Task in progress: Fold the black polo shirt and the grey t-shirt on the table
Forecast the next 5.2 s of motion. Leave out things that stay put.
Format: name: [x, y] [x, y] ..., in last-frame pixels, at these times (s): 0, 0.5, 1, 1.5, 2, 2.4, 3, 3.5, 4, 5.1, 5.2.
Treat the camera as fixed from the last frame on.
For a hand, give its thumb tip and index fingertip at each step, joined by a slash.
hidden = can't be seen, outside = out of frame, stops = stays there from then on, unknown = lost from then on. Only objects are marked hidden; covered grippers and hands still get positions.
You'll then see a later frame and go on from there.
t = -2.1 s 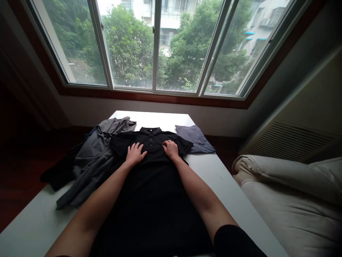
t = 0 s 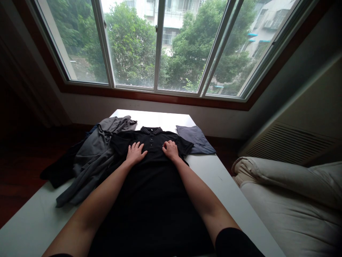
right hand: [164, 147]/[164, 147] [163, 147]/[164, 147] [159, 148]/[160, 148] [152, 153]/[151, 146] [151, 153]/[151, 145] [150, 152]/[151, 144] [151, 149]/[152, 144] [149, 143]/[150, 140] [149, 140]/[151, 135] [150, 134]/[151, 135] [150, 133]/[151, 133]

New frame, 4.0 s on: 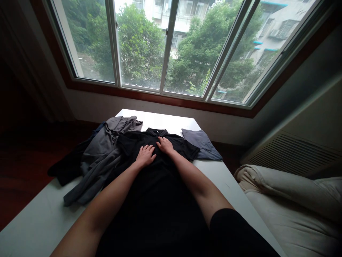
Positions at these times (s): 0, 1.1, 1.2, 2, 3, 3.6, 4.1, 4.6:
black polo shirt: [155, 187] [154, 186] [155, 184] [155, 181] [159, 173] [158, 173] stops
right hand: [157, 142]/[159, 138] [157, 136]/[158, 137] [157, 135]/[158, 136] [162, 138]/[163, 133] [172, 133]/[173, 130] unknown

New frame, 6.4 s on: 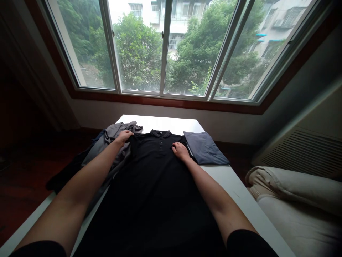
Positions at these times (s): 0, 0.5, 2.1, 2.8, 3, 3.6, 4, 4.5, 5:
crumpled bunch of grey and dark clothes: [98, 153] [98, 153] hidden hidden [101, 157] [106, 148] stops
left hand: [137, 133]/[136, 134] [151, 147]/[148, 142] unknown

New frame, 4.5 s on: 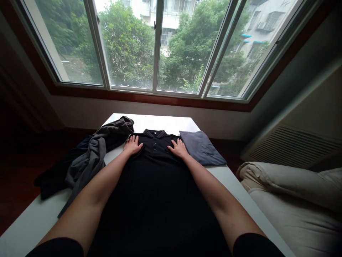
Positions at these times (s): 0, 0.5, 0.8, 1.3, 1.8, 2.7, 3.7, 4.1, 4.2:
left hand: [142, 143]/[137, 136] [141, 142]/[135, 136] [140, 139]/[137, 137] [139, 149]/[136, 143] [145, 154]/[145, 147] [131, 222]/[138, 197] outside outside outside
right hand: [168, 146]/[173, 140] [168, 144]/[176, 138] [169, 141]/[175, 136] [167, 146]/[169, 140] [170, 158]/[169, 150] [178, 173]/[176, 164] [195, 155]/[193, 157] [181, 142]/[180, 139] [179, 141]/[180, 136]

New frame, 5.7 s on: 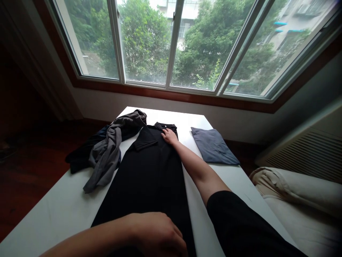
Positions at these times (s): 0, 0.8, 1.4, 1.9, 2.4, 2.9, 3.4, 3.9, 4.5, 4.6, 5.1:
black polo shirt: [154, 177] [162, 185] [157, 186] [157, 186] [170, 196] [174, 198] [178, 181] stops
left hand: outside [190, 254]/[203, 239] [118, 204]/[124, 182] [120, 206]/[127, 181] [149, 236]/[167, 224] [168, 253]/[180, 237] outside/[195, 254] outside/[204, 248] outside/[207, 248] outside/[205, 239] outside/[207, 245]
right hand: [162, 134]/[163, 129] [168, 137]/[171, 132] [139, 138]/[145, 134] [150, 135]/[149, 132] [163, 130]/[161, 129] [168, 133]/[168, 130] [161, 138]/[158, 136] [159, 135]/[158, 130] [163, 158]/[164, 149] [163, 156]/[163, 147] [175, 143]/[174, 138]

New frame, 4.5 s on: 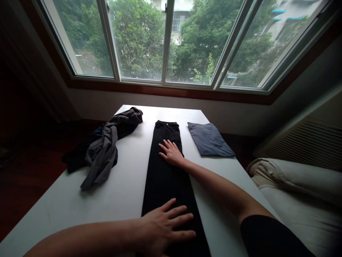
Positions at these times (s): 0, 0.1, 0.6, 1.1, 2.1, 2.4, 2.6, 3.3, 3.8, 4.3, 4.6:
black polo shirt: [167, 173] [167, 173] [167, 173] [167, 173] [178, 216] [177, 225] [167, 181] [165, 180] [165, 180] [165, 180] [165, 186]
left hand: outside/[199, 236] outside/[198, 228] outside/[199, 232] [137, 206]/[159, 194] outside [151, 176]/[160, 191] [154, 142]/[156, 145] [159, 164]/[162, 153] [153, 189]/[158, 180] [138, 223]/[146, 207] [138, 234]/[148, 216]
right hand: [159, 154]/[160, 145] [159, 152]/[159, 143] [171, 139]/[170, 134] [191, 204]/[179, 188] outside [205, 196]/[193, 195] [182, 145]/[180, 151] [156, 230]/[147, 205] [191, 217]/[184, 201] [196, 234]/[185, 221] [197, 255]/[186, 247]

